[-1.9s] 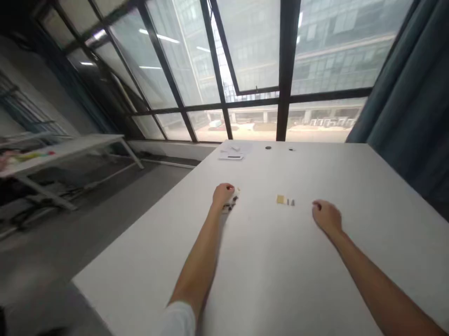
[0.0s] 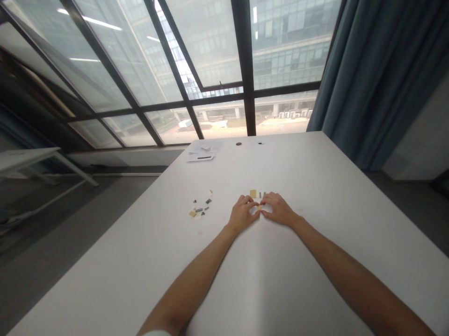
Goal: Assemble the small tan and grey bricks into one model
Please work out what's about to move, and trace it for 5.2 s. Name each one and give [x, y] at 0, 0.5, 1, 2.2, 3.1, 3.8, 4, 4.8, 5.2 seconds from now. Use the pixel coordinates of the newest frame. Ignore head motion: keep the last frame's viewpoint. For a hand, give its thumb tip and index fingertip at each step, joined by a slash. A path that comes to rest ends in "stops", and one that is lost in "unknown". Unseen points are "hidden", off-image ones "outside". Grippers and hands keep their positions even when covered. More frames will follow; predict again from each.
small tan brick: [260, 207] [261, 207] [260, 207] [260, 206] [269, 195] stops
left hand: [259, 211]/[260, 206] [259, 211]/[259, 206] [259, 210]/[259, 205] [260, 209]/[260, 204] [251, 202]/[255, 202] stops
right hand: [262, 211]/[261, 207] [264, 210]/[262, 208] [263, 210]/[262, 207] [262, 209]/[262, 206] [272, 197]/[271, 195] stops

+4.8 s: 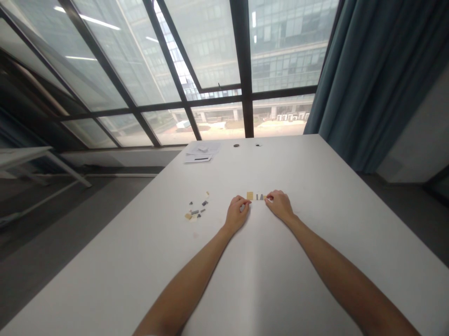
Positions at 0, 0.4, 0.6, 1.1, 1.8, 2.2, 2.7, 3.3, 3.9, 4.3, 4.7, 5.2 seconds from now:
left hand: [247, 204]/[251, 204] [247, 204]/[251, 204] [247, 204]/[251, 204] [247, 204]/[251, 205] [247, 205]/[251, 205] [247, 205]/[251, 206] [247, 205]/[251, 206] [219, 192]/[220, 188] [211, 198]/[212, 197] [214, 198]/[214, 195] [216, 199]/[217, 198] [218, 200]/[218, 199]
right hand: [267, 198]/[267, 200] [267, 198]/[267, 200] [267, 198]/[267, 200] [275, 191]/[273, 193] [278, 195]/[277, 195] stops

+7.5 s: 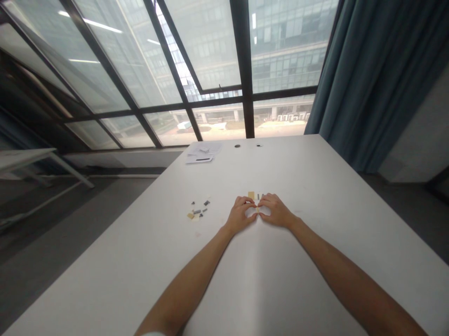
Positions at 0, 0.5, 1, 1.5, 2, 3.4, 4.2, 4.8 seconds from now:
small narrow tan brick: [257, 209] [258, 210] [258, 210] [274, 196] [270, 197] stops
left hand: [256, 213]/[257, 208] [257, 213]/[257, 208] [258, 213]/[258, 207] [251, 206]/[254, 206] stops
right hand: [261, 213]/[258, 209] [260, 213]/[257, 209] [260, 212]/[259, 209] [276, 195]/[276, 193] [272, 199]/[272, 198] stops

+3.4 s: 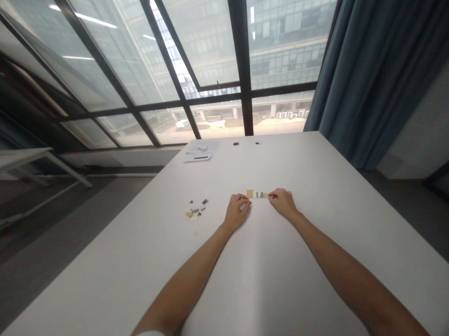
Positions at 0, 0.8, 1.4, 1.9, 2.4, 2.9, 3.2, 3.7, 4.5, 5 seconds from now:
left hand: [249, 203]/[251, 205] [249, 203]/[251, 205] [249, 203]/[252, 205] [253, 209]/[257, 209] [257, 218]/[260, 218] [256, 218]/[260, 218] [256, 219]/[260, 218] [256, 218]/[259, 218] [256, 219]/[259, 218] [239, 205]/[241, 203]
right hand: [270, 197]/[269, 197] [270, 197]/[269, 197] [270, 197]/[269, 197] [282, 189]/[278, 183] [280, 193]/[277, 192] stops

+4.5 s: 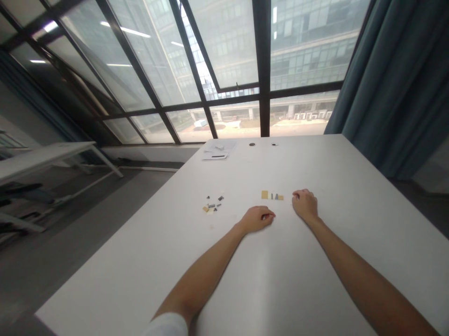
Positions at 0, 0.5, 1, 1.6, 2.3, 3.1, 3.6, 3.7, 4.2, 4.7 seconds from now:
flat rectangular tan brick: [206, 209] [206, 209] [205, 209] [206, 210] [207, 206] [265, 214] [267, 214] [266, 214] [265, 211] [264, 205]
left hand: [272, 219]/[275, 219] [256, 204]/[258, 202] [202, 209]/[202, 207] [206, 211]/[203, 210] [207, 204]/[206, 205] [265, 218]/[265, 214] [265, 220]/[263, 214] [265, 220]/[264, 216] [265, 216]/[264, 214] [262, 209]/[261, 206]
right hand: [296, 196]/[293, 195] [296, 196]/[294, 195] [297, 196]/[294, 196] [297, 196]/[294, 196] [297, 196]/[294, 196] [295, 192]/[291, 189] [271, 215]/[273, 217] [270, 218]/[273, 220] [269, 214]/[270, 218] [266, 208]/[267, 210]

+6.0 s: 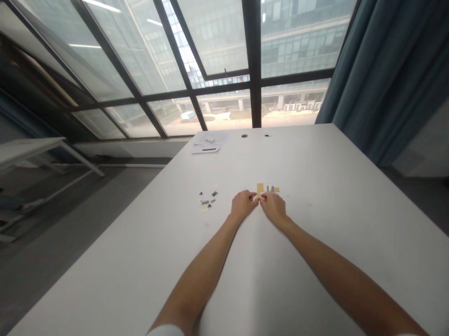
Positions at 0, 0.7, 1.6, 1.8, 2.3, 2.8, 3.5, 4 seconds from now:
left hand: [258, 199]/[257, 197] [258, 199]/[256, 197] [257, 199]/[257, 196] [256, 199]/[256, 196] [256, 199]/[256, 196] [257, 198]/[257, 196] [257, 198]/[257, 196] [247, 195]/[251, 191]

